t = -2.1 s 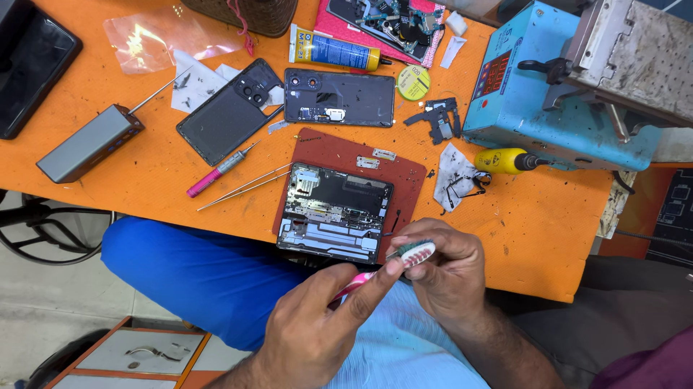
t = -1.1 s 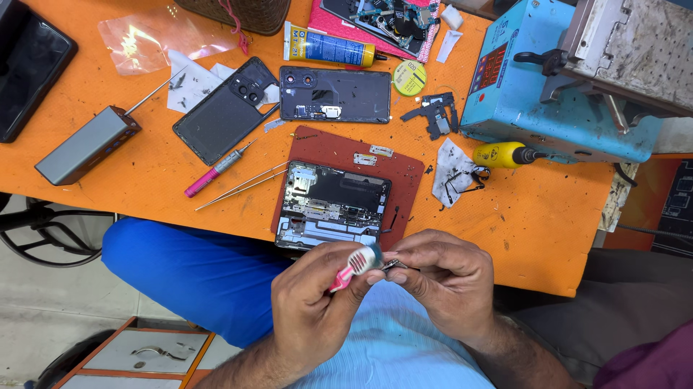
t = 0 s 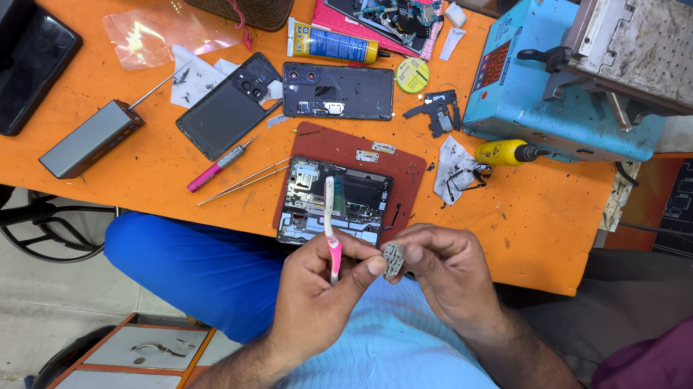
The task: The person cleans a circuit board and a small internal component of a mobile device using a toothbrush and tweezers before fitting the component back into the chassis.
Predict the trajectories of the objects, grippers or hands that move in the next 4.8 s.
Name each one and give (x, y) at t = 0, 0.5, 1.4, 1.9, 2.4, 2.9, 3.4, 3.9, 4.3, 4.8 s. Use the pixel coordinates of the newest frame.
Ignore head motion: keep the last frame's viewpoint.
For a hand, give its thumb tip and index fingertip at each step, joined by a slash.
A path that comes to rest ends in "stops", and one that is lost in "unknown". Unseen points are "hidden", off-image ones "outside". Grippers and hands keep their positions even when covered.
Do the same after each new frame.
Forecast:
pink and white toothbrush: (335, 251) (342, 268) (354, 262) (332, 290) (324, 284) (334, 276) (335, 265) (341, 267) (299, 254) (289, 252)
small metal hinge plate: (392, 259) (400, 259) (399, 244) (397, 235) (401, 239) (396, 242) (408, 259) (394, 236) (423, 219) (416, 224)
left hand: (377, 266)/(372, 259) (377, 267)/(380, 247) (353, 278)/(395, 241) (326, 299)/(379, 262) (332, 287)/(356, 259) (326, 298)/(380, 263) (343, 274)/(366, 238) (346, 283)/(389, 246) (304, 261)/(330, 225) (298, 254)/(306, 223)
right hand: (413, 251)/(395, 253) (405, 240)/(394, 259) (407, 247)/(408, 246) (410, 239)/(405, 230) (404, 251)/(394, 239) (407, 252)/(394, 251) (414, 260)/(404, 255) (406, 248)/(398, 225) (429, 223)/(425, 205) (405, 234)/(411, 216)

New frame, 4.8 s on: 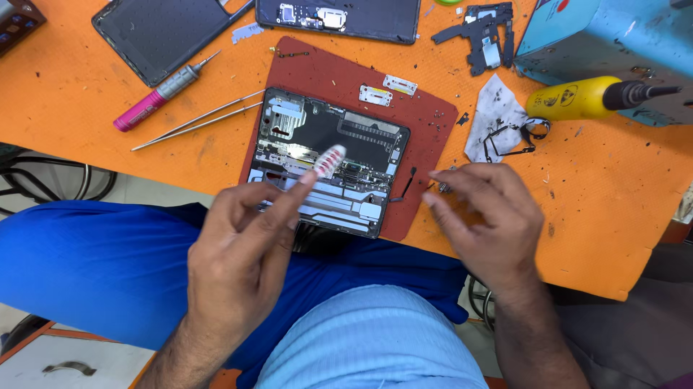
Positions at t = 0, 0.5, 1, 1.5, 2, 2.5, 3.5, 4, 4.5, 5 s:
pink and white toothbrush: (276, 211) (328, 217) (324, 214) (287, 193) (294, 185) (284, 179) (239, 147) (299, 195) (316, 226) (319, 217)
left hand: (289, 214)/(301, 173) (331, 249)/(370, 197) (313, 236)/(345, 187) (288, 215)/(341, 168) (299, 203)/(349, 182) (290, 194)/(342, 181) (253, 183)/(313, 145) (311, 225)/(342, 194) (320, 257)/(355, 196) (322, 241)/(357, 189)
right hand: (428, 196)/(440, 174) (359, 250)/(410, 139) (358, 251)/(410, 137) (357, 252)/(413, 140) (355, 247)/(410, 137) (355, 249)/(410, 138) (355, 249)/(409, 139) (353, 246)/(411, 136) stops

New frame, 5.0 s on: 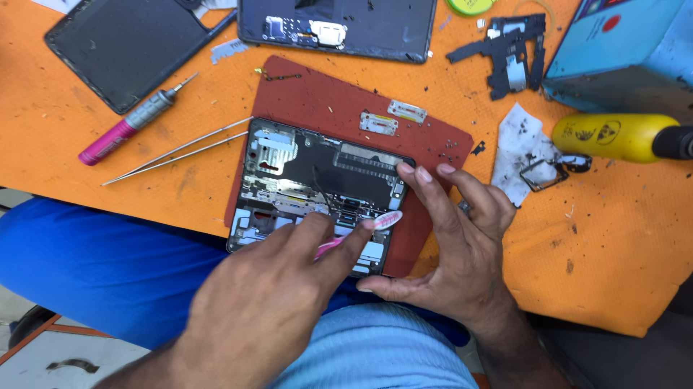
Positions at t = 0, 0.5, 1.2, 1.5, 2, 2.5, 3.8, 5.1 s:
pink and white toothbrush: (321, 251) (311, 239) (331, 233) (327, 231) (305, 230) (182, 203) (181, 123) (181, 123)
metal tweezers: (177, 152) (177, 152) (177, 152) (177, 152) (177, 152) (177, 152) (137, 234) (349, 299)
left hand: (323, 279)/(361, 222) (311, 267)/(363, 216) (342, 264)/(366, 221) (338, 263)/(362, 219) (317, 263)/(354, 221) (205, 222)/(227, 187) (139, 237)/(82, 223) (380, 246)/(374, 248)
right hand: (357, 289)/(424, 170) (461, 301)/(532, 190) (363, 274)/(419, 177) (360, 275)/(424, 176) (362, 270)/(423, 175) (362, 270)/(417, 178) (363, 275)/(427, 181) (360, 274)/(414, 184)

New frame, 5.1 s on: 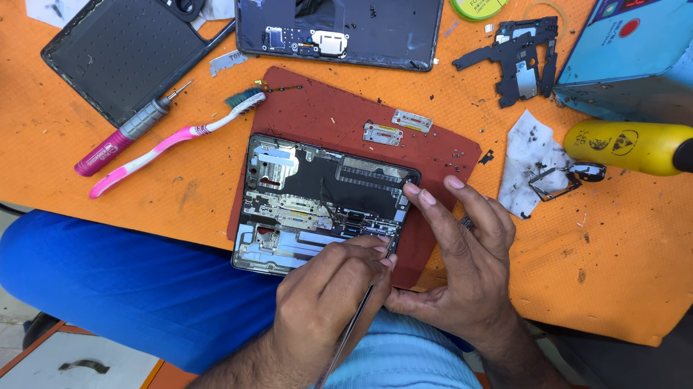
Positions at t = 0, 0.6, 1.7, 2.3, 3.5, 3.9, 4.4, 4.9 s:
metal tweezers: (355, 317) (356, 324) (329, 339) (305, 334) (171, 194) (179, 197) (191, 198) (191, 198)
left hand: (387, 261)/(380, 265) (394, 267)/(386, 265) (395, 335)/(373, 318) (346, 289)/(333, 284) (179, 191)/(194, 173) (184, 185)/(201, 162) (187, 133)/(175, 119) (194, 135)/(189, 112)
right hand: (367, 288)/(422, 197) (366, 289)/(423, 196) (411, 300)/(419, 282) (538, 227)/(542, 218) (364, 288)/(402, 207) (365, 285)/(404, 208) (372, 301)/(424, 218) (375, 297)/(432, 217)

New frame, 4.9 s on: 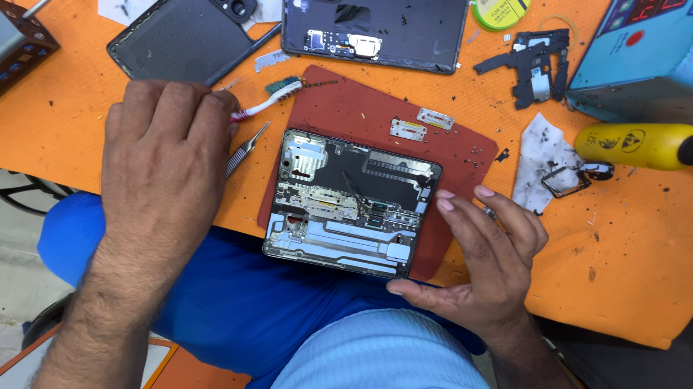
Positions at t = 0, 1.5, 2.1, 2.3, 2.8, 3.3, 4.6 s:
pink and white toothbrush: (222, 122) (308, 230) (315, 220) (328, 219) (304, 234) (329, 227) (318, 227)
left hand: (227, 119)/(224, 97) (329, 262)/(364, 226) (337, 253)/(364, 225) (341, 258)/(365, 230) (303, 269)/(350, 227) (329, 262)/(364, 237) (336, 263)/(367, 232)
right hand: (388, 283)/(445, 207) (391, 281)/(398, 266) (392, 279)/(399, 264) (391, 280)/(396, 266) (389, 277)/(396, 261) (389, 278)/(397, 264) (391, 277)/(401, 264)

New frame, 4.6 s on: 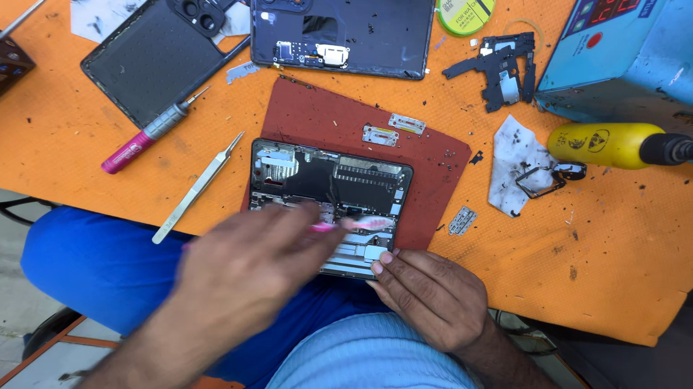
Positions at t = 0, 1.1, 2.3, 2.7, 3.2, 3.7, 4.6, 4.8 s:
pink and white toothbrush: (295, 230) (306, 237) (171, 146) (195, 144) stops
small metal hinge plate: (462, 220) (462, 220) (462, 220) (462, 220) (456, 264) (411, 264) (392, 214) (391, 214)
left hand: (315, 265)/(345, 233) (293, 265)/(340, 228) (178, 156)/(180, 137) (187, 169)/(184, 142) (343, 267)/(336, 237) (385, 284)/(394, 262) (366, 255)/(383, 220) (365, 258)/(379, 222)
right hand: (375, 277)/(382, 264) (373, 279)/(381, 266) (370, 291)/(387, 263) (473, 236)/(504, 191) (467, 260)/(482, 253) (417, 276)/(426, 269) (413, 249)/(403, 226) (413, 249)/(402, 224)

